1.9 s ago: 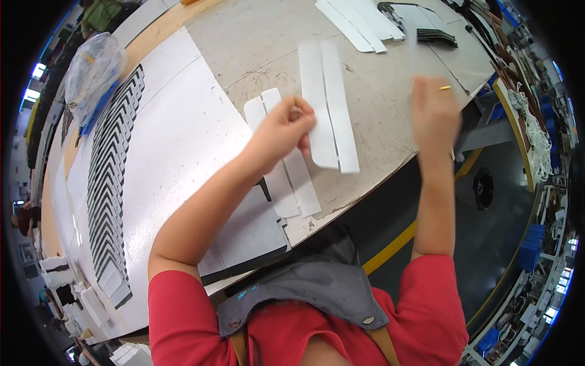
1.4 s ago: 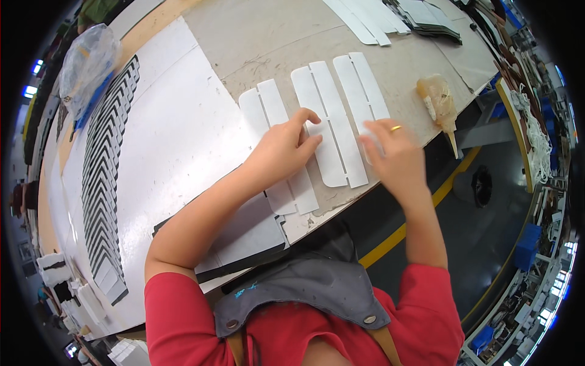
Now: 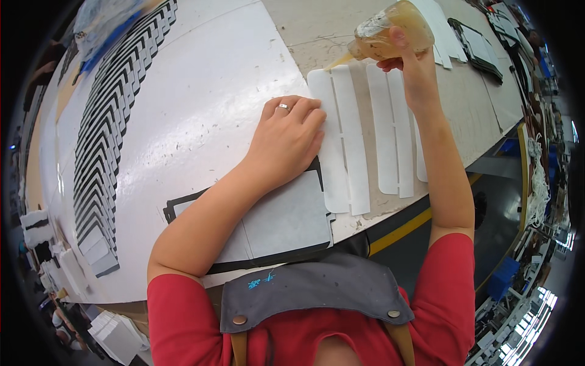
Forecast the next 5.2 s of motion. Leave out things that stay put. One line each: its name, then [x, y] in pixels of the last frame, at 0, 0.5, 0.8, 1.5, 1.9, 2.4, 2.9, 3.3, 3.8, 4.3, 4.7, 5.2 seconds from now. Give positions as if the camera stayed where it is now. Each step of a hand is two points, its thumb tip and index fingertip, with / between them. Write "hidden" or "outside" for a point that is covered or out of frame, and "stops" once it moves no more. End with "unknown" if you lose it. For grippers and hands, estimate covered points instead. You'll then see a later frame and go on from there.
translucent glue squeeze bottle: [391, 33] [397, 57] [405, 89] [434, 126] [410, 79] [427, 51] [395, 39] [407, 80] [415, 183] [456, 87] [397, 50] [416, 57]
right hand: [396, 30]/[389, 28] [404, 53]/[392, 48] [414, 88]/[402, 76] [455, 133]/[428, 108] [416, 84]/[404, 69] [452, 53]/[417, 42] [395, 29]/[389, 26] [411, 75]/[398, 69] [388, 217]/[398, 144] [468, 106]/[456, 71] [385, 49]/[399, 25] [414, 56]/[409, 47]

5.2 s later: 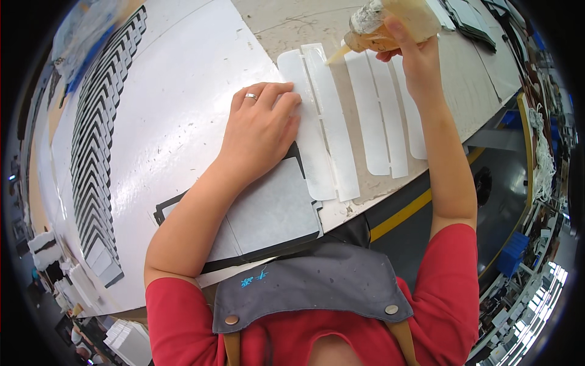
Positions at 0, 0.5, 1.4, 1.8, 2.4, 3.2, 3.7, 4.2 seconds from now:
translucent glue squeeze bottle: [389, 23] [413, 88] [423, 17] [419, 24] [440, 95] [418, 23] [433, 55] [456, 148]
left hand: [291, 117]/[296, 102] [289, 116]/[294, 101] [345, 132]/[349, 113] [346, 137]/[354, 119] [349, 139]/[355, 119] [349, 147]/[353, 121] [349, 146]/[354, 120] [348, 142]/[353, 117]
right hand: [389, 23]/[384, 15] [417, 92]/[406, 78] [426, 10]/[419, 4] [422, 18]/[415, 13] [449, 99]/[435, 82] [424, 13]/[420, 7] [444, 57]/[432, 44] [431, 184]/[457, 117]

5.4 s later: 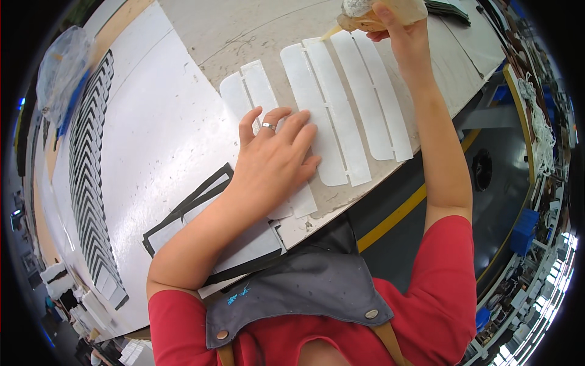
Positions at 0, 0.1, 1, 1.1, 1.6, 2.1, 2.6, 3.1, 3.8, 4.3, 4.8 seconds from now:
translucent glue squeeze bottle: [379, 13] [384, 16] [426, 114] [443, 96] [408, 10] [421, 31] [447, 91] [435, 29] [429, 38] [463, 123] [494, 116]
left hand: [308, 159]/[308, 133] [308, 160]/[309, 133] [306, 155]/[306, 131] [308, 150]/[306, 129] [351, 131]/[353, 110] [351, 131]/[354, 110] [350, 126]/[353, 108] stops
right hand: [377, 6]/outside [382, 8]/outside [442, 108]/[422, 94] [459, 91]/[433, 79] outside [420, 23]/[414, 19] [447, 88]/[434, 76] [432, 12]/[424, 10] [429, 32]/[422, 27] [448, 143]/[455, 91] [475, 130]/[489, 90]

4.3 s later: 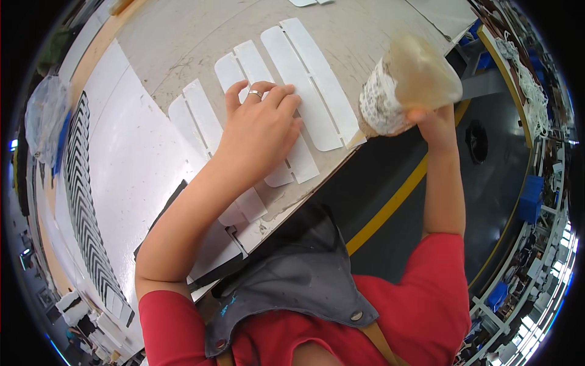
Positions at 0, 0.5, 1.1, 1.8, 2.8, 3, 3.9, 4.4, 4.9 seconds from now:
translucent glue squeeze bottle: [407, 87] [447, 69] outside [382, 12] [443, 27] [386, 53] [383, 58] stops
white slotted strip: [210, 152] [210, 152] [210, 152] [210, 152] [210, 152] [210, 152] [145, 197] [133, 264] [134, 267]
right hand: [399, 116]/[402, 56] [430, 94]/[443, 44] outside [383, 7]/[379, 5] [448, 18]/[436, 20] [375, 39]/[393, 25] [181, 149]/[194, 116] [147, 192]/[155, 165] [153, 198]/[161, 171]

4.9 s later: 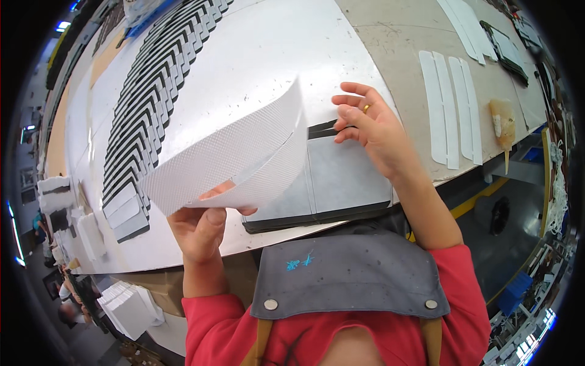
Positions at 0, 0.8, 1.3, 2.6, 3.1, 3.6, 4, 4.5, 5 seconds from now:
white slotted strip: [239, 165] [291, 139] [318, 171] [312, 172] stops
left hand: [215, 211]/[216, 187] [220, 189]/[202, 180] [257, 203]/[252, 179] [246, 198]/[248, 171] [266, 183]/[273, 167] [301, 184]/[312, 170] [303, 186]/[313, 172] [304, 183]/[307, 173] [301, 186]/[308, 172]
right hand: [342, 104]/[339, 89] [375, 130]/[380, 103] [392, 176]/[381, 158] [387, 175]/[374, 151] [378, 153]/[372, 139] [328, 145]/[327, 136] [328, 144]/[329, 137] [327, 150]/[326, 146] [325, 141]/[321, 134]

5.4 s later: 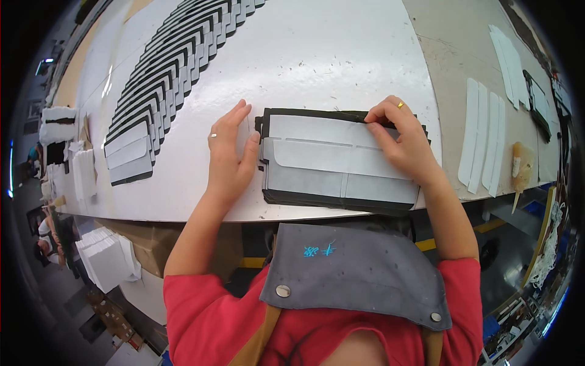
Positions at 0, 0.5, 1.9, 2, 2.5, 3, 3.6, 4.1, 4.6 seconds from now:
white slotted strip: [343, 148] [316, 150] [151, 170] [143, 174] [118, 170] [139, 145] [135, 146] [112, 168] [112, 168]
white slotted strip: [475, 134] [475, 134] [475, 134] [475, 134] [475, 134] [475, 134] [475, 134] [471, 135] [467, 67]
grey panel with black border: [344, 163] [309, 157] [172, 171] [163, 175] [125, 175] [143, 153] [137, 154] [112, 178] [112, 178]
left hand: [259, 136]/[255, 107] [234, 128]/[225, 107] [140, 169]/[127, 156] [134, 173]/[122, 161] [101, 163]/[96, 160] [109, 153]/[104, 149] [105, 151]/[100, 150] [147, 93]/[139, 80] [257, 121]/[258, 94]
right hand: [372, 126]/[374, 123] [398, 147]/[395, 123] [262, 91]/[270, 93] [244, 94]/[252, 95] [153, 139]/[160, 140] [215, 87]/[225, 88] [339, 95]/[338, 96] [472, 93]/[471, 90] [488, 67]/[485, 61]

